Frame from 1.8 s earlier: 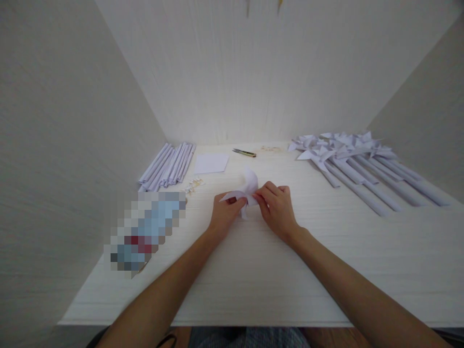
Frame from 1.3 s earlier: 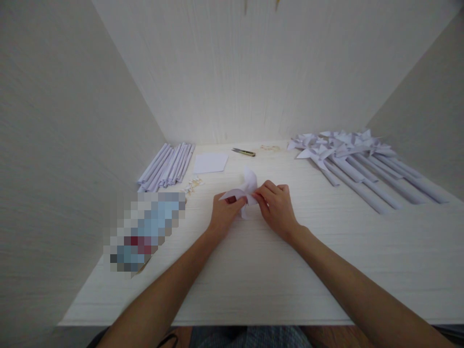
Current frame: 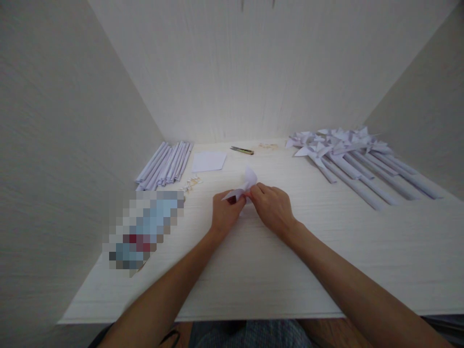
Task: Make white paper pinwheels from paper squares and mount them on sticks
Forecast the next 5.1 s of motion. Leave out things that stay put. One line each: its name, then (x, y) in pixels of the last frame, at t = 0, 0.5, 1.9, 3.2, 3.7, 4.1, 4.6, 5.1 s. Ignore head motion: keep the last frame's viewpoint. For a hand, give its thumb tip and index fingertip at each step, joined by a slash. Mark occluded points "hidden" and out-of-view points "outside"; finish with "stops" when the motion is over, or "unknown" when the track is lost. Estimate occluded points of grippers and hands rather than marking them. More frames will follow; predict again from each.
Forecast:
left hand: (243, 196)/(241, 205) (241, 195)/(239, 203) (241, 194)/(239, 203) (242, 193)/(241, 200) (242, 193)/(242, 199) stops

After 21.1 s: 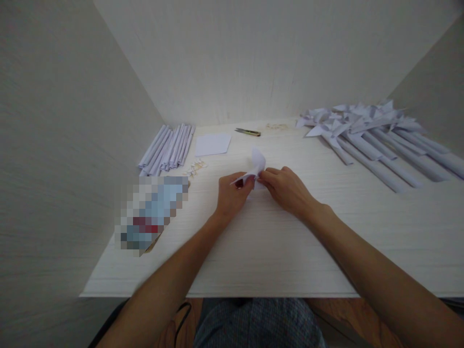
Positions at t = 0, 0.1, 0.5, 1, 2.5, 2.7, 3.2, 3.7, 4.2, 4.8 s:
right hand: (262, 179)/(260, 185) (262, 180)/(260, 185) (257, 179)/(264, 184) (264, 181)/(262, 186) (262, 182)/(264, 185) (261, 185)/(263, 187) (259, 185)/(259, 185) (259, 183)/(262, 186) (258, 185)/(260, 187) (257, 190)/(263, 189)

